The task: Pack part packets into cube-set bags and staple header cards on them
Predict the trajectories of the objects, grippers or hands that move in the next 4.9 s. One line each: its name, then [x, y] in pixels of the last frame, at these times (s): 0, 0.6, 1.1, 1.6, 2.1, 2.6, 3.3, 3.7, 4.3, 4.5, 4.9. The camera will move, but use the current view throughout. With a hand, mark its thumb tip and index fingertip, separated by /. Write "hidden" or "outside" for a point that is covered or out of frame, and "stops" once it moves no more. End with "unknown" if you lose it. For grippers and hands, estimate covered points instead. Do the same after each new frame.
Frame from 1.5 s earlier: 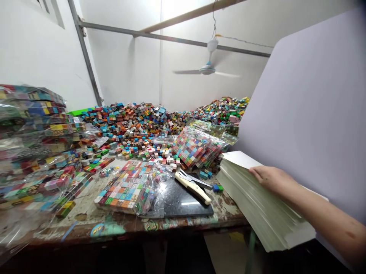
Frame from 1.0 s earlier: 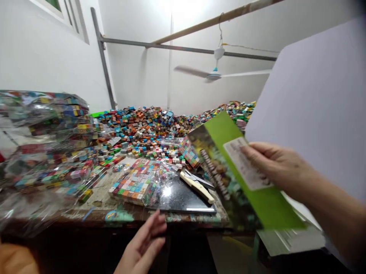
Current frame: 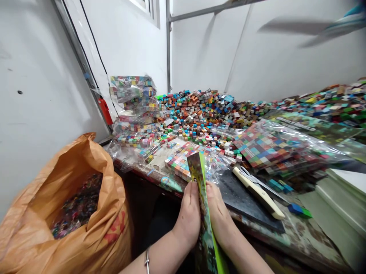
green printed header card: [206, 217] [205, 220] [247, 214] [242, 212] [243, 218] [234, 202] [246, 184] [227, 175] [221, 170] [223, 165] [223, 165]
clear bag of colourful cubes: [184, 161] [184, 161] [184, 161] [184, 161] [195, 162] [193, 158] [189, 159] [189, 163] [186, 158] [185, 156] [179, 156]
left hand: [196, 183]/[202, 179] [207, 186]/[207, 193] [232, 253]/[231, 255] [231, 246]/[234, 253] [200, 190]/[216, 177] [204, 177]/[212, 169] [192, 177]/[200, 167] [188, 185]/[196, 175] [180, 168]/[184, 158] [177, 162]/[180, 153] [175, 164]/[179, 156]

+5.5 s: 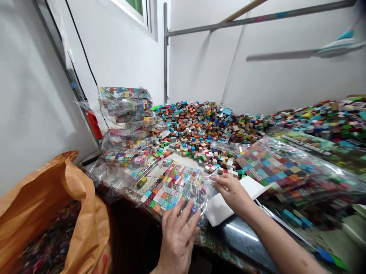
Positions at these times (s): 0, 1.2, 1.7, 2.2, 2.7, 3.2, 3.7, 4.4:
clear bag of colourful cubes: [176, 190] [174, 201] [177, 214] [198, 253] outside outside outside outside
left hand: [193, 227]/[201, 212] outside/[211, 238] [204, 184]/[200, 158] [198, 204]/[193, 206] [175, 237]/[174, 243] [172, 233]/[176, 238] [175, 229]/[178, 226] [169, 228]/[174, 229]
right hand: [214, 181]/[209, 179] [200, 176]/[209, 173] [196, 173]/[208, 170] [187, 190]/[191, 188] [249, 273]/[241, 247] outside [233, 260]/[230, 248] [256, 221]/[236, 219]

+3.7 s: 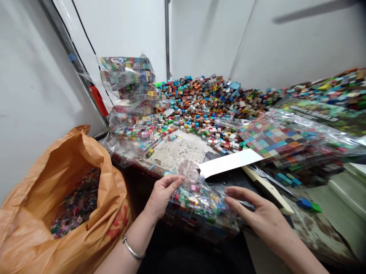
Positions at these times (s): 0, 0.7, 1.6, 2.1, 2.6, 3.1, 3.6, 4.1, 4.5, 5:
green printed header card: [230, 162] [230, 162] [242, 147] [229, 181] [212, 195] [215, 200] [216, 193] [212, 192] [211, 191] [213, 190]
clear bag of colourful cubes: [199, 211] [201, 208] [200, 208] [198, 213] [193, 220] [197, 219] [198, 214] [198, 219] [195, 214] [197, 215]
left hand: [181, 180]/[184, 179] [176, 180]/[180, 182] [177, 177]/[181, 181] [178, 175]/[182, 179] [166, 171]/[181, 172] [177, 175]/[181, 169] [181, 174]/[182, 168] [178, 181]/[174, 164] [180, 178]/[177, 173] [182, 179]/[182, 174]
right hand: [227, 199]/[226, 194] [250, 174]/[233, 177] [232, 151]/[233, 147] [223, 199]/[233, 179] [214, 209]/[214, 181] [215, 192]/[213, 188] [217, 188]/[219, 191] [209, 184]/[210, 185] [214, 187]/[215, 187] [220, 190]/[225, 194]

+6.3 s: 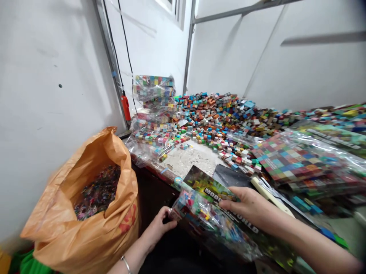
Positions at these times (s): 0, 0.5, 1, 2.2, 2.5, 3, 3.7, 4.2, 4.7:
green printed header card: [229, 209] [257, 183] [236, 198] [238, 197] [239, 198] [229, 200] [231, 198] [227, 200] [222, 201]
clear bag of colourful cubes: [212, 228] [209, 177] [207, 173] [208, 172] [208, 171] [206, 170] [205, 171] [207, 170] [205, 172]
left hand: [178, 221]/[174, 215] [187, 166]/[180, 148] [201, 153]/[200, 146] [232, 201]/[233, 206] [235, 200]/[235, 204] [220, 200]/[221, 207] [220, 205]/[218, 208] [214, 196]/[220, 203] [226, 238]/[221, 225]
right hand: [220, 202]/[225, 208] [249, 170]/[243, 167] [234, 181]/[232, 178] [236, 182]/[234, 180] [238, 182]/[234, 180] [239, 175]/[235, 173] [244, 175]/[239, 176] [241, 175]/[240, 173] [240, 176]/[240, 173]

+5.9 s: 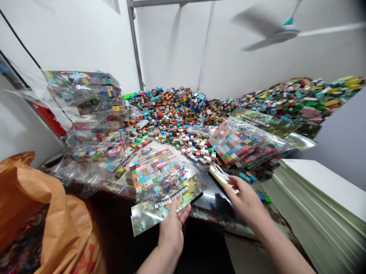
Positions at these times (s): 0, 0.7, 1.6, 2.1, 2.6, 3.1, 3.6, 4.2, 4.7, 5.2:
cream long stapler: [230, 190] [243, 218] [220, 207] [215, 202] [216, 202] [218, 201] [216, 200] [216, 201] [217, 204] [217, 205]
right hand: [218, 186]/[222, 179] [242, 212]/[233, 217] [216, 204]/[211, 208] [209, 201]/[204, 204] [212, 209]/[210, 211] [212, 206]/[210, 208] [209, 204]/[212, 210] [205, 203]/[210, 211] [206, 208]/[211, 213] [209, 210]/[211, 216]

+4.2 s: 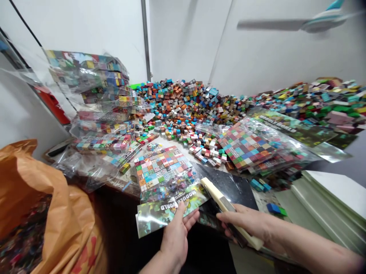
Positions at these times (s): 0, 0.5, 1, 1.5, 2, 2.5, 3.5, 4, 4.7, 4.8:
cream long stapler: [229, 211] [228, 212] [230, 216] [248, 234] [227, 244] [210, 241] [196, 233] [195, 227] stops
left hand: [185, 201]/[186, 200] [183, 200]/[187, 200] [183, 201]/[185, 200] [184, 201]/[185, 200] [172, 202]/[181, 205] [169, 208]/[170, 206] [167, 208]/[176, 214] [165, 207]/[176, 214] [165, 205]/[171, 207] [166, 205]/[171, 205]
right hand: [219, 213]/[224, 223] [218, 218]/[224, 224] [223, 222]/[225, 228] [247, 249]/[249, 265] [229, 252]/[218, 243] [207, 241]/[199, 235] [187, 249]/[188, 253] [182, 231]/[191, 248] [187, 241]/[192, 250] [188, 243]/[192, 250]

